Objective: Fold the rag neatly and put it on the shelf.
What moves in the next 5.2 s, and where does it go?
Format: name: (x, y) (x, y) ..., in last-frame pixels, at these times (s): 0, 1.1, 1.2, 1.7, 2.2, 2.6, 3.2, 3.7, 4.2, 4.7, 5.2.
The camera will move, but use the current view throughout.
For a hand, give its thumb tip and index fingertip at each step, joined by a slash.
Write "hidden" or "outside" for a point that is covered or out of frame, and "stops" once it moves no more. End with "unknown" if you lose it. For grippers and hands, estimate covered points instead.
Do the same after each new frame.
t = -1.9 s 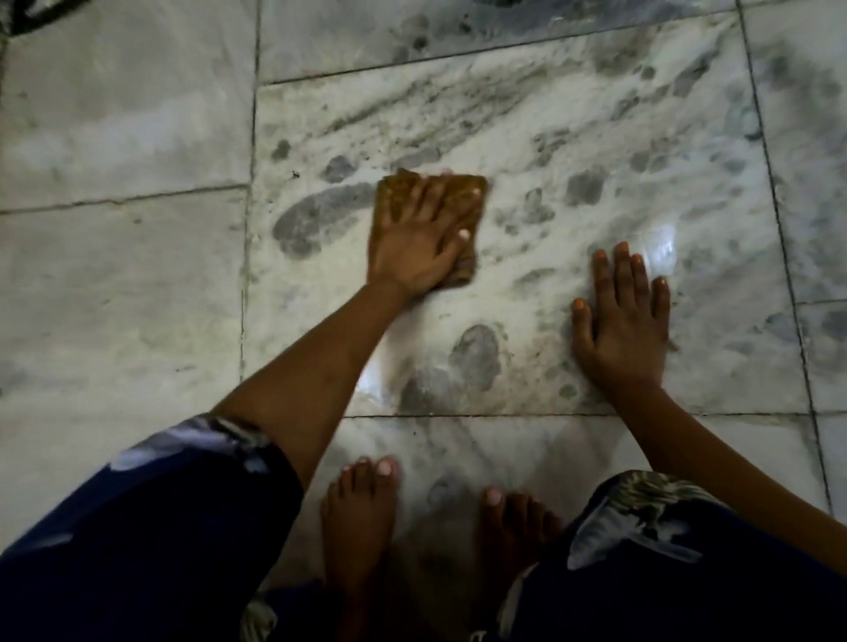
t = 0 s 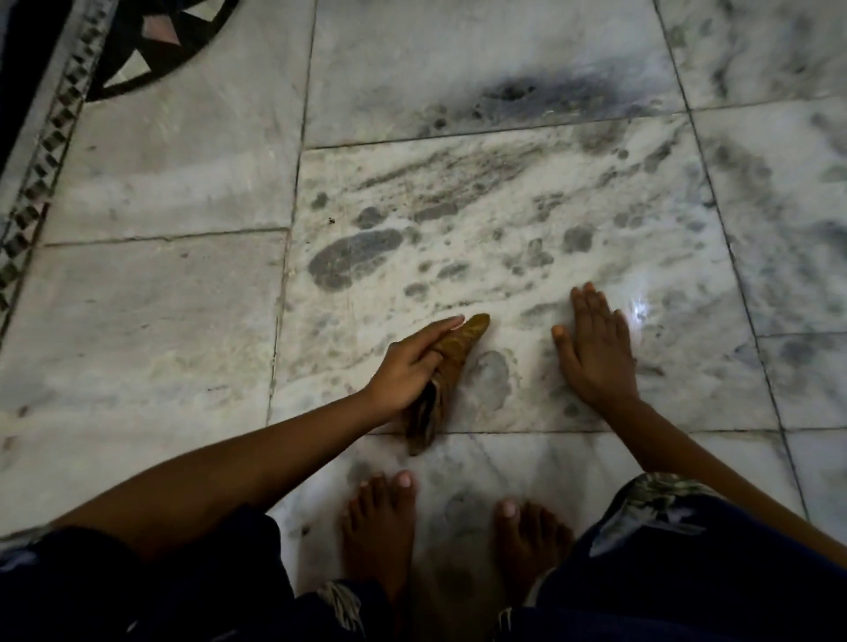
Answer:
mustard-brown patterned rag: (445, 377) (446, 190) (447, 170) outside hidden hidden hidden hidden hidden hidden hidden
left hand: (432, 348)/(453, 314) (415, 158)/(435, 139) (415, 141)/(436, 120) outside unknown
right hand: (559, 326)/(577, 289) (515, 165)/(529, 138) (512, 144)/(524, 118) outside unknown

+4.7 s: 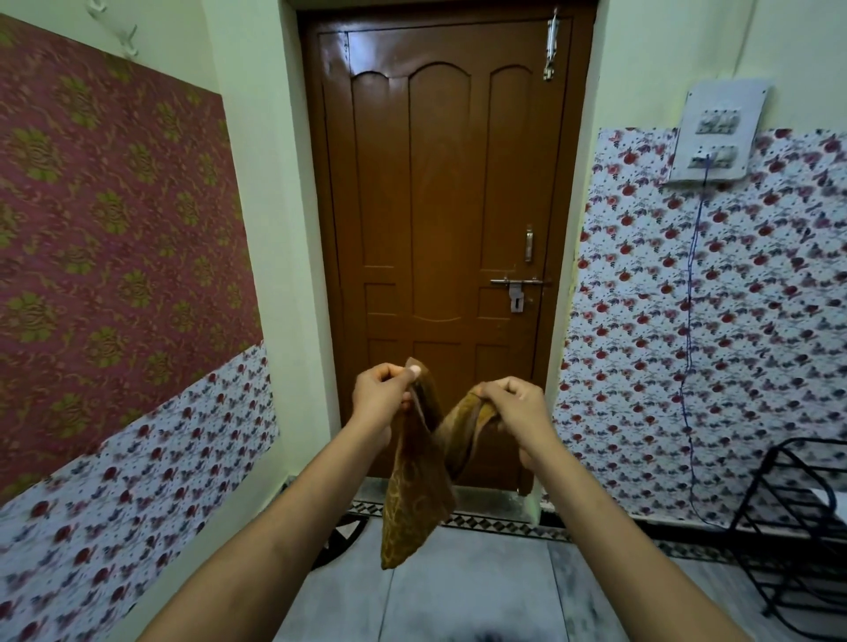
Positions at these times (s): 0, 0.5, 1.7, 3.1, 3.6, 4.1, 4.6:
mustard-brown patterned rag: (426, 463) (445, 481) (435, 506) (437, 500) (443, 482) (404, 467) (425, 482)
left hand: (416, 369)/(417, 379) (355, 359)/(351, 343) (365, 371)/(347, 375) (446, 398)/(457, 398) (436, 376)/(446, 375) (411, 361)/(421, 362) (411, 373)/(421, 372)
right hand: (478, 386)/(477, 395) (530, 376)/(531, 384) (572, 430)/(568, 444) (456, 433)/(456, 428) (458, 405)/(457, 405) (477, 439)/(469, 444) (438, 459)/(433, 457)

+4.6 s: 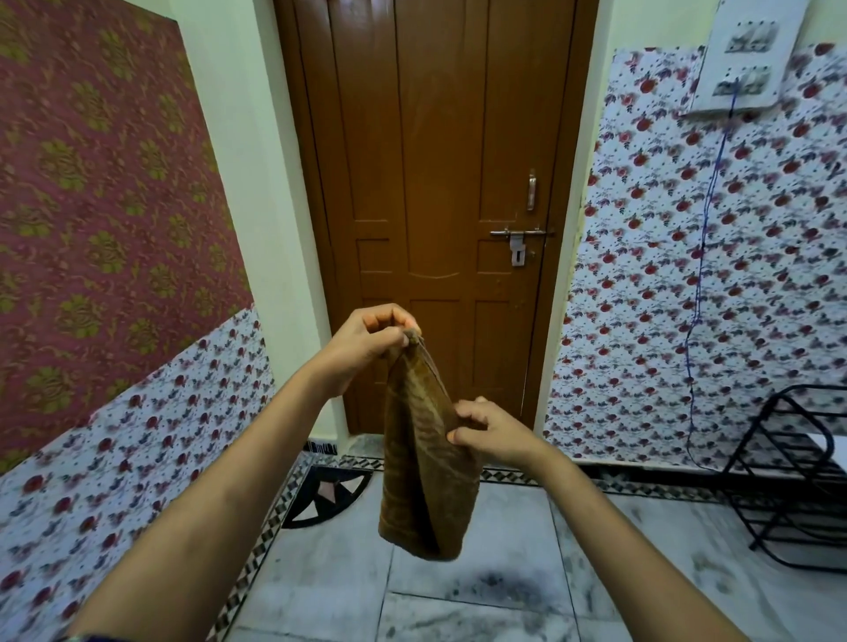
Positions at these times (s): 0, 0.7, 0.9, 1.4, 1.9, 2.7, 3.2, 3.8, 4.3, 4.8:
mustard-brown patterned rag: (427, 457) (449, 399) (424, 434) (411, 437) (433, 439) (441, 448) (445, 462) (435, 437) (478, 447) (440, 417)
left hand: (407, 339)/(419, 338) (377, 325)/(388, 323) (397, 335)/(404, 334) (358, 353)/(365, 351) (354, 344)/(365, 338) (380, 348)/(382, 345) (456, 370)/(456, 358) (414, 333)/(429, 318) (460, 360)/(443, 370) (462, 368)/(460, 378)
right hand: (440, 430)/(435, 429) (521, 400)/(530, 389) (500, 453)/(499, 447) (506, 410)/(509, 395) (531, 367)/(538, 362) (511, 354)/(509, 360) (475, 350)/(457, 361) (470, 368)/(471, 358) (457, 353)/(458, 346) (479, 431)/(457, 450)

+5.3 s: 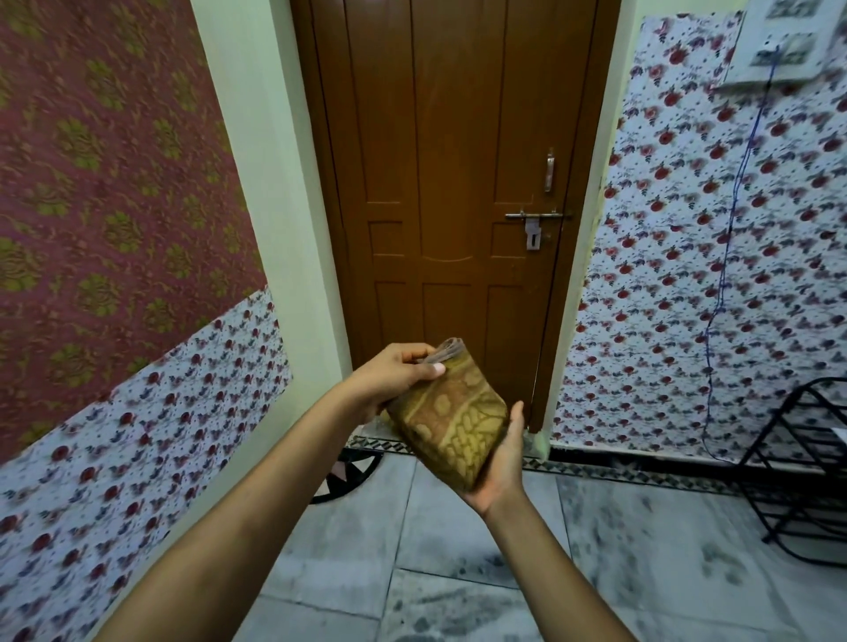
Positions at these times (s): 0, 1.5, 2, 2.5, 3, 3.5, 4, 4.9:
mustard-brown patterned rag: (450, 417) (435, 510) (529, 533) (789, 508) outside outside outside outside
left hand: (446, 365)/(451, 370) (404, 477)/(408, 482) (488, 487)/(499, 495) (762, 477)/(739, 462) outside outside outside outside
right hand: (511, 399)/(449, 395) (452, 485)/(450, 495) (560, 507)/(546, 515) (819, 477)/(797, 484) outside outside outside outside

